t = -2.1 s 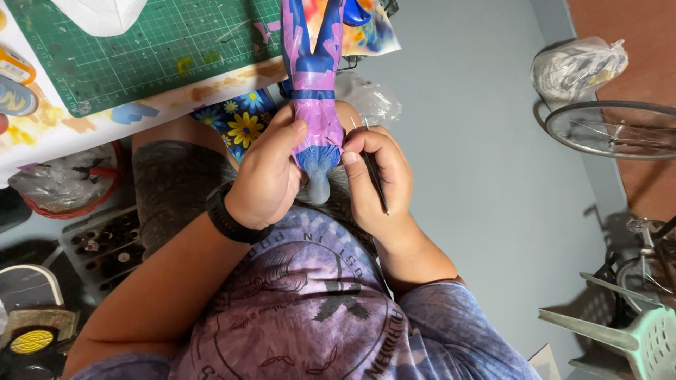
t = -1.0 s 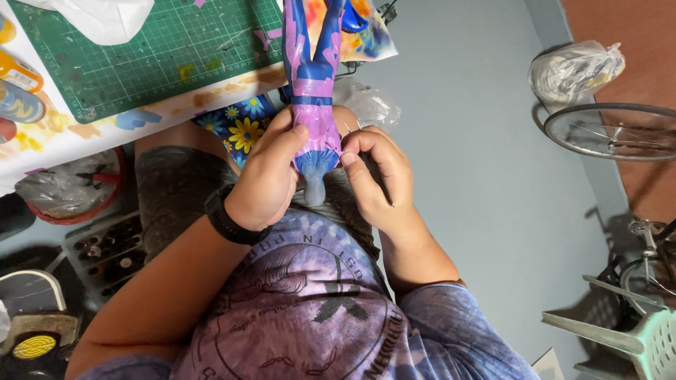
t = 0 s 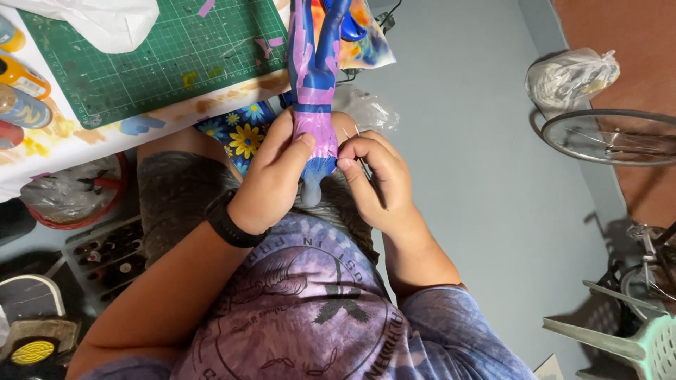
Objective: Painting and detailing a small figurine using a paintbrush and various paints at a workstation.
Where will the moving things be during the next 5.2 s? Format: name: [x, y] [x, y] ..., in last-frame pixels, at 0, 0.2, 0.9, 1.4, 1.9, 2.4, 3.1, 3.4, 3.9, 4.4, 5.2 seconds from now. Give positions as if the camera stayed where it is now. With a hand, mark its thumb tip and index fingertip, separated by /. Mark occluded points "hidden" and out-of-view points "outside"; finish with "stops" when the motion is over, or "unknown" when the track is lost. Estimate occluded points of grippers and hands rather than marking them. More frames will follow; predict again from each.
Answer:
blue figurine with purple masking tape: [313, 108] [306, 106] [313, 108] [327, 120] [329, 127] [330, 135] [330, 136] [327, 136] [328, 134] [329, 127] [321, 121]
black tweezers: [370, 172] [362, 172] [389, 175] [394, 187] [378, 191] [380, 199] [374, 204] [380, 200] [386, 201] [388, 195] [377, 186]
left hand: [307, 134]/[312, 110] [316, 135]/[299, 92] [303, 130]/[321, 124] [302, 140]/[325, 142] [315, 143]/[333, 147] [320, 135]/[341, 157] [324, 132]/[344, 154] [319, 130]/[341, 158] [325, 136]/[342, 151] [322, 137]/[332, 139] [313, 141]/[329, 136]
right hand: [339, 158]/[338, 160] [338, 154]/[338, 159] [356, 157]/[348, 154] [369, 168]/[355, 163] [334, 177]/[348, 188] [342, 182]/[351, 200] [338, 179]/[348, 192] [335, 187]/[350, 197] [342, 187]/[360, 194] [340, 188]/[366, 183] [332, 183]/[365, 168]

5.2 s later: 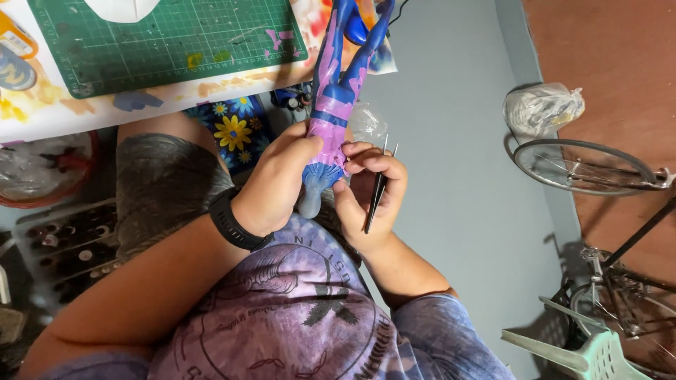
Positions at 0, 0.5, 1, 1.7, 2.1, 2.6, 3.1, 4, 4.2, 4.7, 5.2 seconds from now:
blue figurine with purple masking tape: [330, 118] [327, 116] [328, 116] [327, 117] [326, 113] [333, 124] [338, 125] [155, 47] [142, 39] [140, 32] [161, 41]
black tweezers: [378, 188] [375, 183] [375, 182] [374, 179] [379, 184] [382, 186] [381, 195] outside outside hidden hidden
left hand: [320, 137]/[336, 134] [319, 135]/[332, 137] [318, 133]/[327, 138] [321, 134]/[327, 145] [316, 131]/[325, 131] [326, 137]/[339, 133] [328, 147]/[343, 152] [154, 82]/[169, 63] [146, 78]/[140, 39] [143, 75]/[126, 18] [157, 77]/[144, 25]
right hand: [333, 181]/[369, 169] [337, 173]/[364, 161] [338, 174]/[366, 160] [338, 171]/[363, 153] [347, 171]/[361, 162] [346, 179]/[364, 170] [345, 179]/[356, 185] [283, 7]/outside outside outside outside

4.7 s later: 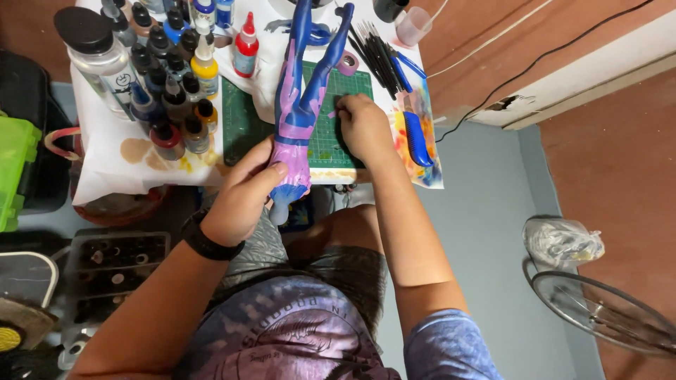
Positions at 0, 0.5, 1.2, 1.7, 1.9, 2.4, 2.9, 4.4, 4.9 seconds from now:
blue figurine with purple masking tape: [293, 140] [298, 145] [297, 148] [300, 150] [298, 149] [349, 178] [387, 204] [386, 209] [384, 204]
strip of purple masking tape: [332, 114] [332, 114] [334, 112] [340, 113] [342, 113] [378, 140] [445, 191] [443, 177] [441, 185]
left hand: [286, 166]/[286, 130] [288, 167]/[290, 133] [289, 172]/[291, 136] [292, 175]/[294, 139] [292, 170]/[297, 135] [330, 196]/[344, 183] [318, 200]/[353, 204] [376, 205]/[367, 158] [384, 204]/[374, 154]
right hand: [340, 113]/[339, 107] [346, 109]/[343, 108] [347, 104]/[349, 105] [340, 107]/[341, 111] [353, 107]/[352, 109] [357, 221]/[381, 183] [366, 224]/[433, 178] [361, 206]/[440, 187] [360, 199]/[437, 185]

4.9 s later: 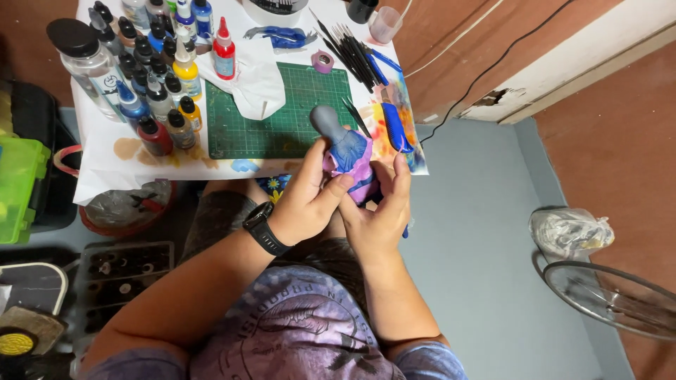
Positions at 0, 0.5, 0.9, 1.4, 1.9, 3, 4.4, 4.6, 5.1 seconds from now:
blue figurine with purple masking tape: [356, 177] [343, 207] [346, 217] [349, 215] [348, 212] [350, 212] [341, 209] [341, 209] [344, 201]
strip of purple masking tape: [401, 151] [349, 203] [350, 213] [349, 208] [346, 209] hidden hidden hidden hidden
left hand: [354, 176]/[341, 131] [343, 198]/[337, 158] [356, 223]/[348, 173] [352, 215]/[345, 174] [350, 214]/[343, 174] [344, 211]/[339, 175] [335, 200]/[333, 170] [333, 191]/[336, 165] [334, 171]/[342, 154]
right hand: [336, 178]/[402, 155] [356, 206]/[362, 208] [354, 211]/[360, 217] [355, 211]/[360, 218] [355, 211]/[360, 217] [355, 209]/[360, 217] [351, 207]/[366, 205] [352, 201]/[366, 200] [355, 193]/[371, 183]

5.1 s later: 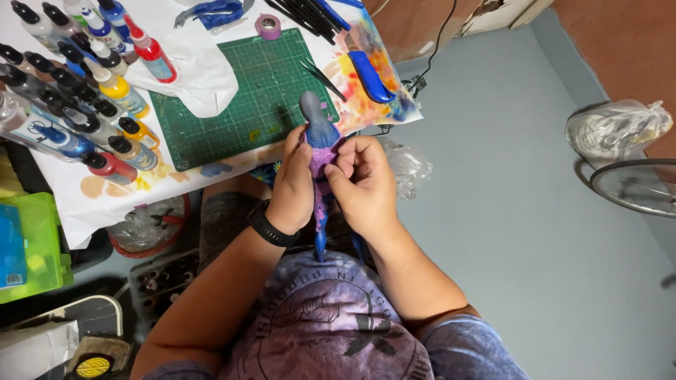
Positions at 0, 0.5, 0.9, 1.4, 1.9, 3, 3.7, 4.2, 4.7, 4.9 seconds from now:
blue figurine with purple masking tape: [322, 177] [328, 180] [336, 188] [349, 191] [350, 192] [344, 194] [329, 186] [257, 182] [258, 179] [253, 177]
left hand: [304, 148]/[310, 126] [307, 140]/[317, 120] [312, 149]/[331, 124] [352, 176]/[351, 132] [355, 188]/[348, 139] [343, 179]/[349, 136] [337, 175]/[334, 128] [246, 173]/[244, 139] [251, 176]/[246, 141] [246, 171]/[242, 138]
right hand: [330, 167]/[343, 151] [331, 153]/[368, 125] [340, 164]/[379, 114] [364, 179]/[400, 121] [361, 188]/[404, 129] [362, 180]/[399, 127] [345, 179]/[379, 131] [327, 109]/[325, 105] [319, 106]/[314, 105] [317, 104]/[312, 106]

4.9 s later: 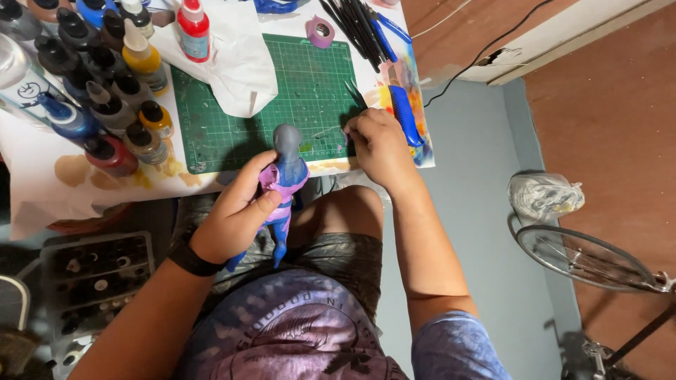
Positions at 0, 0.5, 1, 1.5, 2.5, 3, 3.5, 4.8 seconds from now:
blue figurine with purple masking tape: [280, 202] [279, 190] [278, 193] [277, 196] [276, 201] [273, 202] [278, 213] [303, 279]
small scrap of purple masking tape: hidden hidden hidden hidden hidden hidden [358, 169] [333, 252]
left hand: [275, 194]/[276, 155] [281, 186]/[281, 145] [284, 183]/[284, 144] [279, 182]/[287, 147] [297, 178]/[304, 152] [287, 171]/[297, 151] [294, 180]/[304, 166] [328, 257]/[335, 229]
right hand: [351, 131]/[347, 133] [344, 147]/[344, 145] [344, 144]/[345, 147] [336, 145]/[343, 143] [345, 152]/[348, 145] [341, 155]/[344, 146] [362, 170]/[365, 174] [340, 249]/[347, 251]

